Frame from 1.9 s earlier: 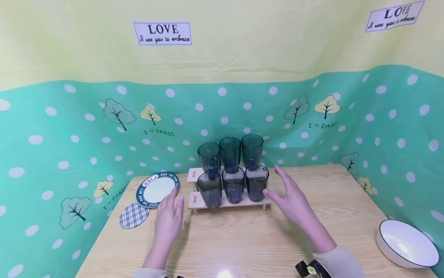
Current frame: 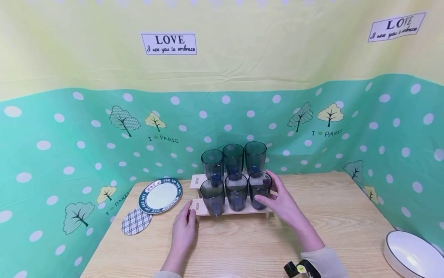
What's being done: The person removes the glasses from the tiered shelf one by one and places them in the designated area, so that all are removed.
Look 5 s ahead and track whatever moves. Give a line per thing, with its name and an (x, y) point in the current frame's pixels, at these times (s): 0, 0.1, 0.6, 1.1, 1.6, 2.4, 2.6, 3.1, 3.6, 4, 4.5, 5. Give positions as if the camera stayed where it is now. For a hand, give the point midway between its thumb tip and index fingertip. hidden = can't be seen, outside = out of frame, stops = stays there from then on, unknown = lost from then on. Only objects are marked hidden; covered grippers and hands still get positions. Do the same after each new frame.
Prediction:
dark tinted glass: (259, 191) (259, 191) (259, 191) (262, 191) (274, 188) (285, 183) stops
right hand: (260, 183) (260, 183) (259, 183) (261, 185) (274, 180) (287, 176) (288, 176) (288, 179) (288, 181) (287, 180) (287, 180) (293, 172)

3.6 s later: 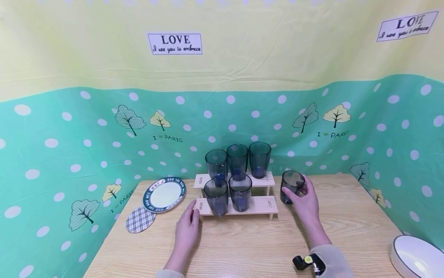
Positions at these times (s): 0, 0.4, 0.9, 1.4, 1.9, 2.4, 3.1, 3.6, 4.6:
right hand: (293, 182) (291, 181) (291, 181) (298, 173) (289, 167) (260, 170) (240, 183) stops

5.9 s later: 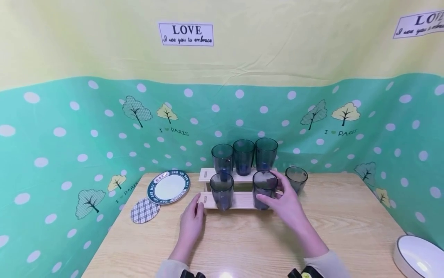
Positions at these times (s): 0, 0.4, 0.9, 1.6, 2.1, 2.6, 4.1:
dark tinted glass: (264, 190) (282, 194) (306, 193) (326, 187) (322, 186) (319, 184) (318, 185)
right hand: (263, 183) (283, 185) (307, 184) (329, 179) (325, 178) stops

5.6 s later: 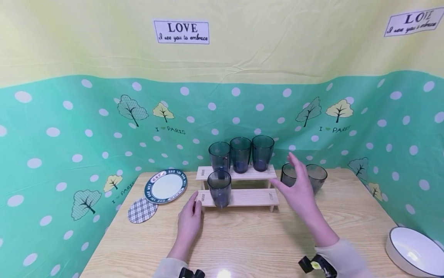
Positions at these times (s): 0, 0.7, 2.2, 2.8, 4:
right hand: (279, 165) (244, 174) (219, 185) (218, 185) (226, 186)

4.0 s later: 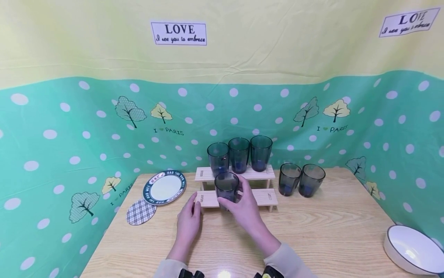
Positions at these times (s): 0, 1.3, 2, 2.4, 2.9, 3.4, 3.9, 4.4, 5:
dark tinted glass: (227, 190) (288, 191) (318, 191) (330, 188) (339, 184) (339, 182) (337, 182) stops
right hand: (225, 186) (290, 186) (320, 187) (333, 183) (344, 179) (346, 177) (341, 178) stops

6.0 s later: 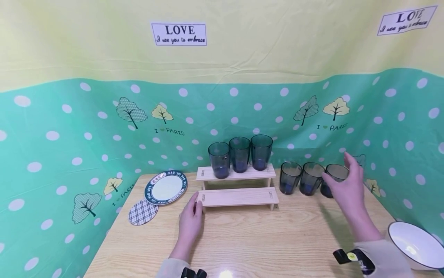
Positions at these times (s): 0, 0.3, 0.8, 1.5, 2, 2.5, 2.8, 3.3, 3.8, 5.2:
dark tinted glass: (262, 152) (262, 152) (262, 152) (262, 152) (261, 152) (261, 152) (262, 153) (262, 154) (265, 156) (286, 180)
right hand: (336, 163) (322, 156) (294, 148) (268, 142) (263, 142) (261, 141) unknown

